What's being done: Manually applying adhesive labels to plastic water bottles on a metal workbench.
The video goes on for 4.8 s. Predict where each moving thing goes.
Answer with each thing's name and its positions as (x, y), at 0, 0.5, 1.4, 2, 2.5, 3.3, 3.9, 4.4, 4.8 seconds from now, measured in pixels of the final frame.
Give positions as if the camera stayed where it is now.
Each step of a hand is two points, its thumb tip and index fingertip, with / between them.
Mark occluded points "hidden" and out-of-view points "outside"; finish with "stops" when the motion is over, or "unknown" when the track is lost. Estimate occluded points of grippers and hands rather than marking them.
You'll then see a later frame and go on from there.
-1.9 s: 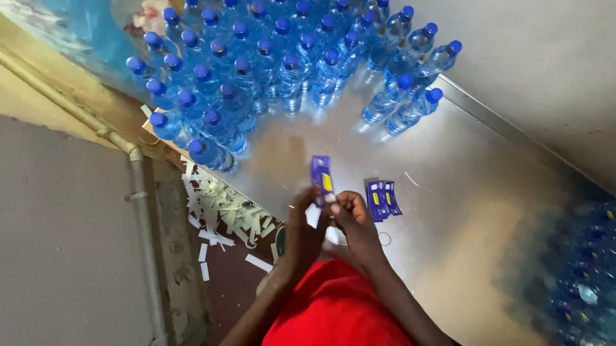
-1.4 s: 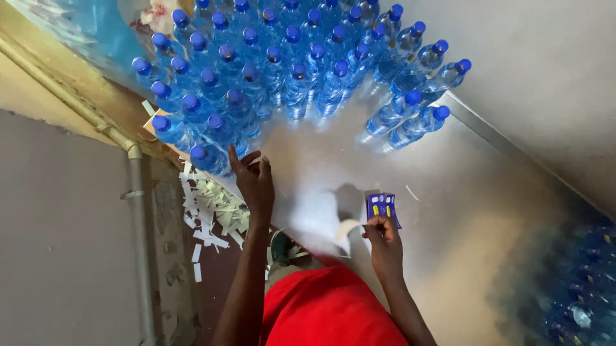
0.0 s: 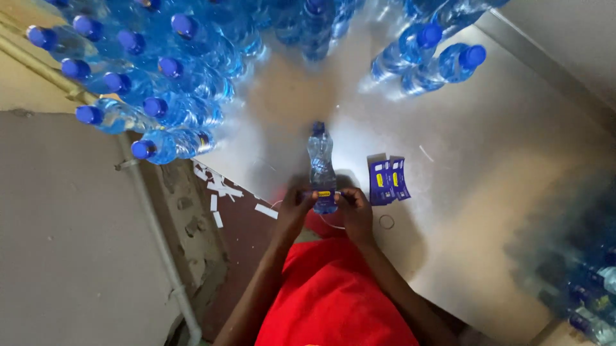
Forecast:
blue-capped water bottle: (321, 169) (323, 158) (319, 158) (312, 166) (332, 184) (486, 292) outside outside hidden
purple adhesive label: (324, 196) (327, 187) (322, 187) (315, 189) (336, 192) (474, 285) (581, 331) (587, 335) hidden
purple adhesive label: (398, 179) (398, 179) (398, 179) (398, 179) (398, 179) (398, 179) (398, 179) (398, 179) (408, 185)
left hand: (319, 192)/(313, 187) (320, 183)/(316, 196) (315, 185)/(308, 176) (302, 182)/(305, 179) (326, 189)/(327, 183) (424, 280)/(454, 260) (353, 214)/(354, 202) (359, 209)/(354, 198) (345, 201)/(348, 195)
right hand: (334, 194)/(338, 194) (342, 185)/(342, 188) (332, 180)/(336, 176) (334, 172)/(326, 168) (346, 193)/(335, 196) (440, 268)/(460, 260) (579, 320)/(593, 337) (413, 201)/(419, 197) (410, 198)/(411, 193)

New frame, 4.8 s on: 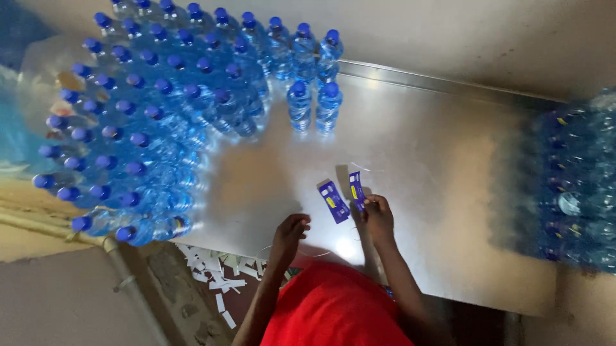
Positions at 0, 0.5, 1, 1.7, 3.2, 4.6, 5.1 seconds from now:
purple adhesive label: (357, 190) (331, 229) (314, 246) (328, 246) (327, 250) (243, 197) (360, 190)
left hand: (306, 219)/(310, 216) (325, 222)/(318, 210) (331, 248)/(320, 234) (323, 255)/(332, 242) (280, 264)/(264, 238) (256, 222)/(245, 220) (315, 121)/(292, 98)
right hand: (365, 201)/(365, 197) (349, 228)/(342, 221) (322, 242)/(323, 245) (333, 246)/(330, 246) (347, 254)/(346, 248) (281, 227)/(275, 221) (372, 191)/(369, 187)

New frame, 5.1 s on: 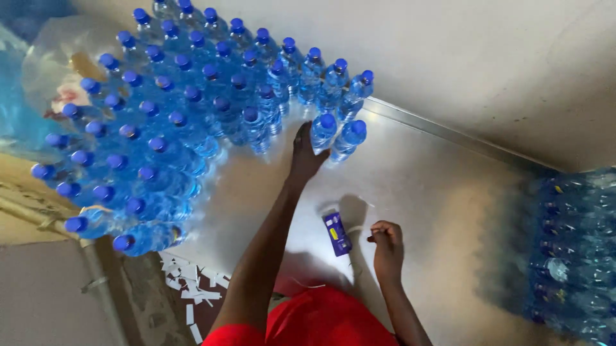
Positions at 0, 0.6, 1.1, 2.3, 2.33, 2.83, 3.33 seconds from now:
blue-capped water bottle: (321, 135) (294, 201) (292, 196) (289, 192) (289, 192) (284, 197) (292, 206)
purple adhesive label: (367, 229) (298, 231) (300, 227) (298, 225) (296, 225) (290, 227) (301, 227)
left hand: (329, 151)/(311, 125) (291, 204)/(285, 210) (291, 218)/(291, 221) (285, 217)/(284, 212) (284, 219)/(283, 214) (280, 218)/(283, 216) (272, 208)/(282, 208)
right hand: (376, 231)/(374, 226) (309, 226)/(314, 226) (309, 225)/(319, 216) (303, 219)/(309, 213) (302, 218)/(308, 212) (301, 211)/(300, 216) (307, 218)/(297, 222)

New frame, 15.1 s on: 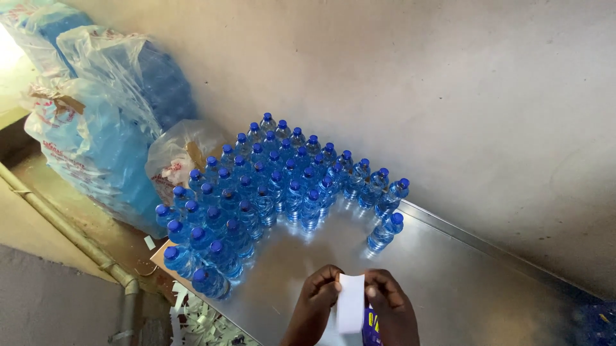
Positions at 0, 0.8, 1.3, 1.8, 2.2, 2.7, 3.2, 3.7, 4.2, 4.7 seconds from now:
blue-capped water bottle: (310, 210) (310, 210) (310, 210) (310, 210) (310, 210) (310, 210) (310, 210) (310, 210) (321, 242) (328, 257)
purple adhesive label: (350, 303) (358, 282) (360, 289) (369, 297) (346, 303) (348, 301) (262, 253) (349, 257) (338, 295) (330, 292)
left hand: (342, 283)/(341, 290) (349, 279)/(353, 274) (360, 287)/(360, 283) (296, 305)/(285, 293) (348, 299)/(345, 299) (348, 298)/(345, 302) (267, 267)/(263, 267) (330, 260)/(313, 241) (330, 245)/(318, 244) (319, 276)/(318, 281)
right hand: (367, 285)/(364, 287) (359, 286)/(360, 294) (364, 285)/(362, 296) (377, 300)/(379, 305) (364, 303)/(353, 303) (353, 299)/(349, 302) (306, 326)/(308, 328) (361, 272)/(365, 271) (355, 292)/(353, 293) (341, 292)/(339, 294)

